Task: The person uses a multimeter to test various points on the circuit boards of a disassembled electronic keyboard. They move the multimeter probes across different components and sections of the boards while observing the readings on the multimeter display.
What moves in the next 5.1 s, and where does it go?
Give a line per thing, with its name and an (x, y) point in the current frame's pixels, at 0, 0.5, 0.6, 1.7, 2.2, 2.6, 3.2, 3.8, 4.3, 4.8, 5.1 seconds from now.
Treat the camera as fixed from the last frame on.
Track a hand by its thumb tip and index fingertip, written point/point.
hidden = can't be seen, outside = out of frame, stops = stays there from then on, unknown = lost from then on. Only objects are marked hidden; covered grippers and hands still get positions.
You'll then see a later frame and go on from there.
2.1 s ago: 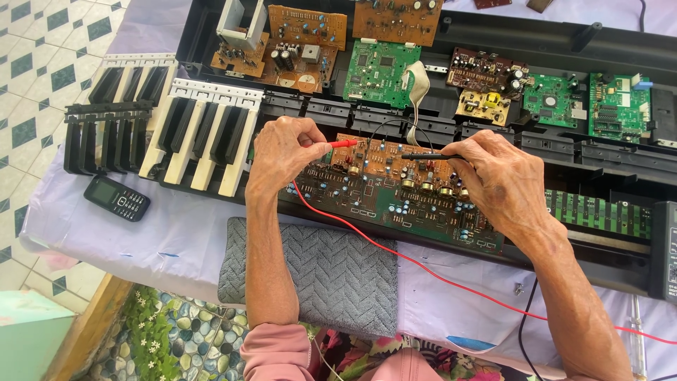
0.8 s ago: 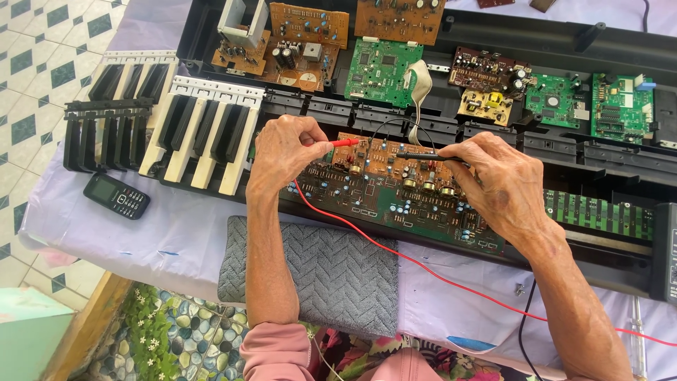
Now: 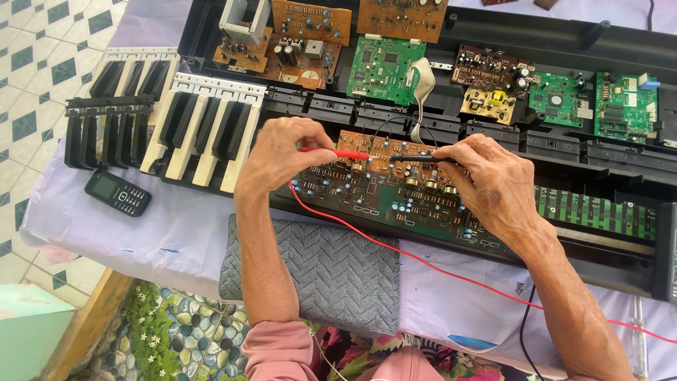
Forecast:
red multimeter probe: (340, 153) (344, 150) (346, 151) (363, 178) (304, 164) (303, 162) (298, 159) (314, 172) (314, 173) (324, 182) (328, 183)
black multimeter probe: (425, 159) (424, 158) (425, 159) (450, 188) (381, 168) (374, 166) (386, 161) (391, 173) (386, 178) (403, 186) (400, 187)
left hand: (333, 154)/(334, 151) (341, 155)/(338, 153) (342, 156)/(340, 153) (356, 177)/(350, 177) (297, 165)/(294, 169) (294, 164)/(294, 164) (293, 165)/(292, 164) (307, 172)/(303, 173) (307, 172)/(303, 175) (319, 179)/(312, 181) (323, 180)/(314, 183)
right hand: (440, 159)/(438, 155) (439, 159)/(438, 154) (440, 160)/(439, 155) (465, 188)/(460, 181) (395, 169)/(393, 164) (385, 166)/(384, 163) (402, 161)/(398, 158) (405, 174)/(398, 166) (397, 177)/(393, 171) (417, 184)/(413, 180) (412, 185)/(409, 179)

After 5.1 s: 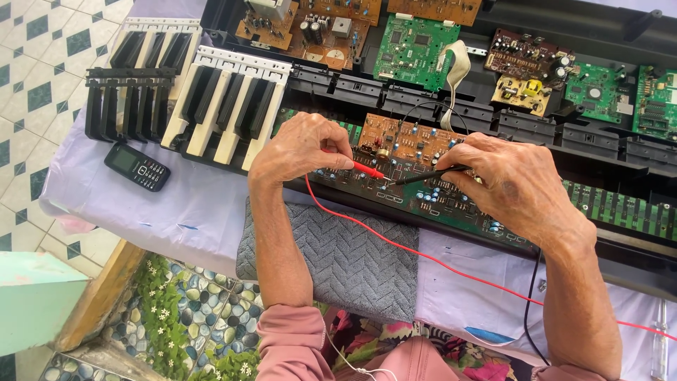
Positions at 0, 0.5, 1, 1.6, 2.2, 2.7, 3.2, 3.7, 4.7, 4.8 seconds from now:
red multimeter probe: (357, 166) (357, 165) (340, 164) (380, 157) (408, 172) (412, 171) (420, 164) (433, 171) (439, 178) (445, 176)
black multimeter probe: (433, 174) (427, 169) (421, 170) (470, 162) (493, 195) (501, 194) (509, 192) (544, 189) (520, 202) (540, 198)
left hand: (351, 163)/(342, 166) (351, 161)/(342, 165) (334, 162)/(326, 165) (375, 159)/(370, 157) (405, 172)/(393, 173) (411, 171)/(400, 174) (418, 166)/(411, 164) (430, 176)/(422, 172) (437, 182)/(430, 180) (444, 180)/(435, 177)
right hand: (446, 172)/(443, 167) (438, 169)/(433, 163) (431, 170)/(426, 164) (486, 168)/(482, 157) (507, 200)/(504, 191) (511, 201)/(510, 191) (525, 196)/(528, 185) (559, 194)/(562, 182) (532, 207)/(532, 195) (549, 201)/(554, 189)

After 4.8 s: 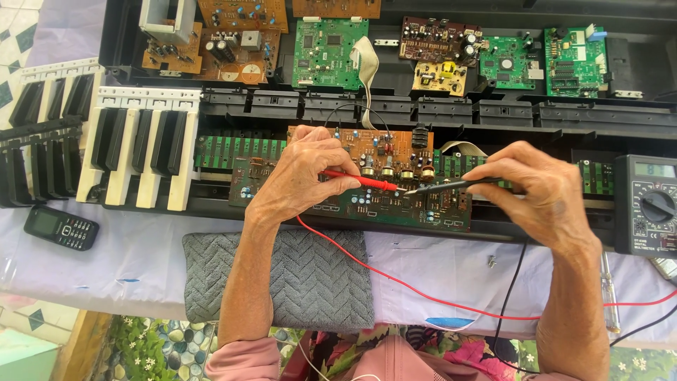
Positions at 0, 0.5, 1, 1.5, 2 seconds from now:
red multimeter probe: (363, 181) (381, 182) stops
black multimeter probe: (458, 184) (480, 178) stops
left hand: (362, 185)/(354, 184) (381, 183)/(372, 181) stops
right hand: (467, 186)/(468, 174) (492, 180)/(492, 170) stops

